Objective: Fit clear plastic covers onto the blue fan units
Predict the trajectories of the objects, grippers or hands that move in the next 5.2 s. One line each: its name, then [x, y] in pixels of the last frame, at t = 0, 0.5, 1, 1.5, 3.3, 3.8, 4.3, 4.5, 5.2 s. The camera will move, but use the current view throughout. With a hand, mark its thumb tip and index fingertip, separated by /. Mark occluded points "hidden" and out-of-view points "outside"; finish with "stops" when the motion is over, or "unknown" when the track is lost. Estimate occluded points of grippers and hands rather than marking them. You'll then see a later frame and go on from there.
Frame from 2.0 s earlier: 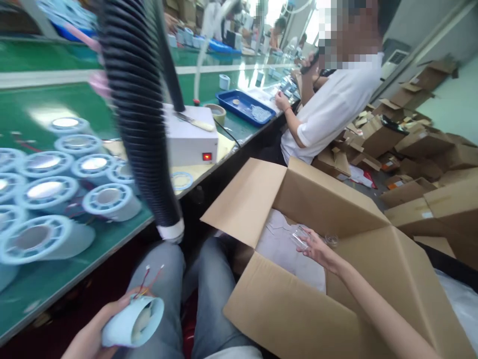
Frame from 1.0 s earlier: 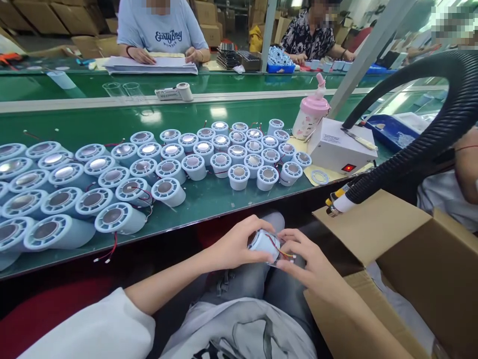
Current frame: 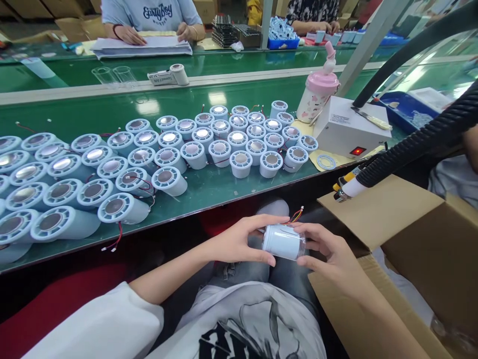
light blue fan unit: [282, 242] [284, 247] [286, 249] [284, 240] [272, 87] stops
clear plastic cover: [291, 243] [293, 248] [295, 250] [293, 243] [272, 90] stops
light blue fan unit: [240, 164] [240, 164] [240, 164] [240, 164] [240, 164] [210, 175] [253, 211] [260, 245] [279, 229]
clear plastic cover: hidden hidden hidden hidden hidden hidden [323, 254] [287, 225] [297, 224]
left hand: [277, 268]/[291, 221] [276, 275]/[296, 225] [274, 278]/[298, 232] [285, 262]/[291, 223] unknown
right hand: [295, 259]/[294, 233] [304, 241]/[295, 233] [305, 228]/[292, 246] [301, 255]/[301, 234] unknown

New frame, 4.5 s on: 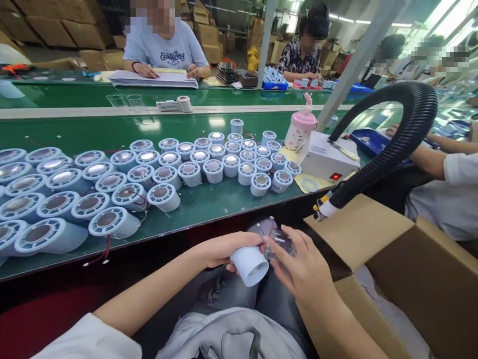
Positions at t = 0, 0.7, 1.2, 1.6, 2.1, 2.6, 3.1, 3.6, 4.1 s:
light blue fan unit: [249, 262] [269, 247] [275, 261] [274, 260] [278, 261] [313, 225] [293, 256] [290, 266] [289, 268]
clear plastic cover: [275, 242] [286, 243] [286, 263] [284, 263] [288, 263] [320, 229] [304, 261] [301, 270] [299, 272]
left hand: [266, 239]/[267, 254] [282, 243]/[283, 245] [275, 285]/[287, 248] [275, 278]/[284, 242] [274, 285]/[286, 233] [318, 228]/[316, 214] [289, 282]/[307, 240] [280, 294]/[304, 247] [277, 297]/[303, 248]
right hand: [279, 258]/[263, 237] [279, 260]/[280, 250] [291, 248]/[295, 265] [283, 285]/[284, 259] [289, 282]/[293, 255] [319, 238]/[323, 229] [303, 278]/[308, 252] [314, 267]/[305, 258] [307, 245]/[290, 266]

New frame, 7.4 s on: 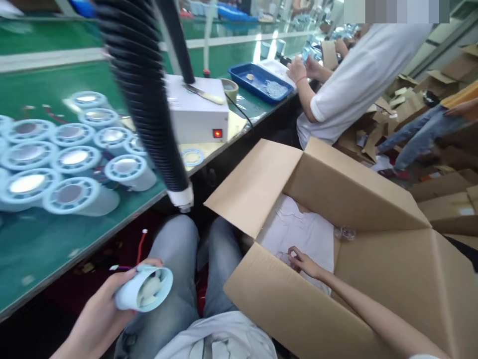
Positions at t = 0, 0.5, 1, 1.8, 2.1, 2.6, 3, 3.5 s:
light blue fan unit: [144, 288] [78, 355] [111, 356] outside outside outside outside outside
clear plastic cover: hidden hidden [237, 298] [126, 357] outside outside outside outside
left hand: [146, 266]/[157, 266] [101, 303]/[128, 301] [135, 298]/[156, 305] outside/[138, 312] outside/[149, 317] outside/[124, 324] outside outside

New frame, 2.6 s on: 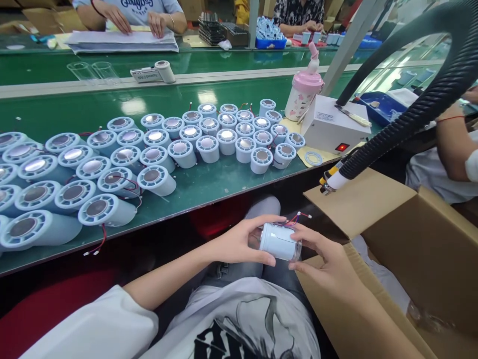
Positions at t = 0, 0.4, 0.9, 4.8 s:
light blue fan unit: [278, 241] [280, 246] [281, 247] [229, 80]
clear plastic cover: [287, 243] [289, 247] [290, 249] [251, 89]
light blue fan unit: [208, 149] [208, 149] [208, 149] [211, 187]
left hand: [277, 270]/[287, 221] [276, 278]/[292, 226] [276, 279]/[293, 226] [223, 186]/[211, 181]
right hand: [291, 264]/[290, 240] [295, 266]/[294, 236] [299, 247]/[293, 235] unknown

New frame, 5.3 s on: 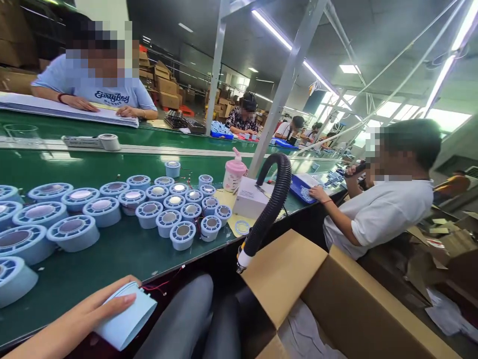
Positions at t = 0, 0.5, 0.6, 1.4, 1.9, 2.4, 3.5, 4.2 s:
light blue fan unit: [127, 314] [151, 339] [155, 348] outside outside outside outside outside
clear plastic cover: hidden [330, 327] [323, 332] outside outside outside outside outside
left hand: [144, 286]/[148, 297] [180, 295]/[184, 317] [184, 301]/[187, 322] [176, 324]/[182, 347] outside/[194, 345] outside/[195, 334] outside/[196, 348] outside

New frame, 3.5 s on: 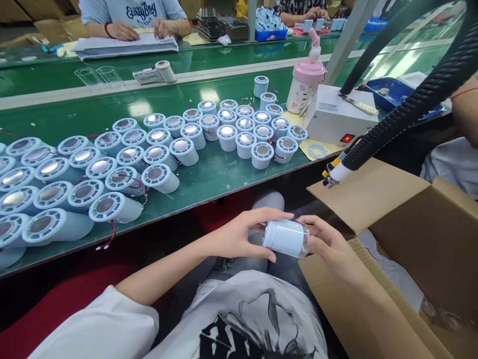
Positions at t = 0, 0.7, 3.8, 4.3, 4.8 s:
light blue fan unit: [284, 237] [287, 240] [187, 61] stops
clear plastic cover: [293, 239] [297, 242] [184, 63] stops
light blue fan unit: [228, 138] [228, 138] [208, 140] [209, 172] [220, 165]
left hand: [279, 266]/[295, 218] [278, 269]/[300, 223] [213, 150]/[207, 148] [214, 163]/[203, 167] [239, 170]/[222, 158]
right hand: [303, 237]/[295, 225] [305, 219]/[288, 248] unknown

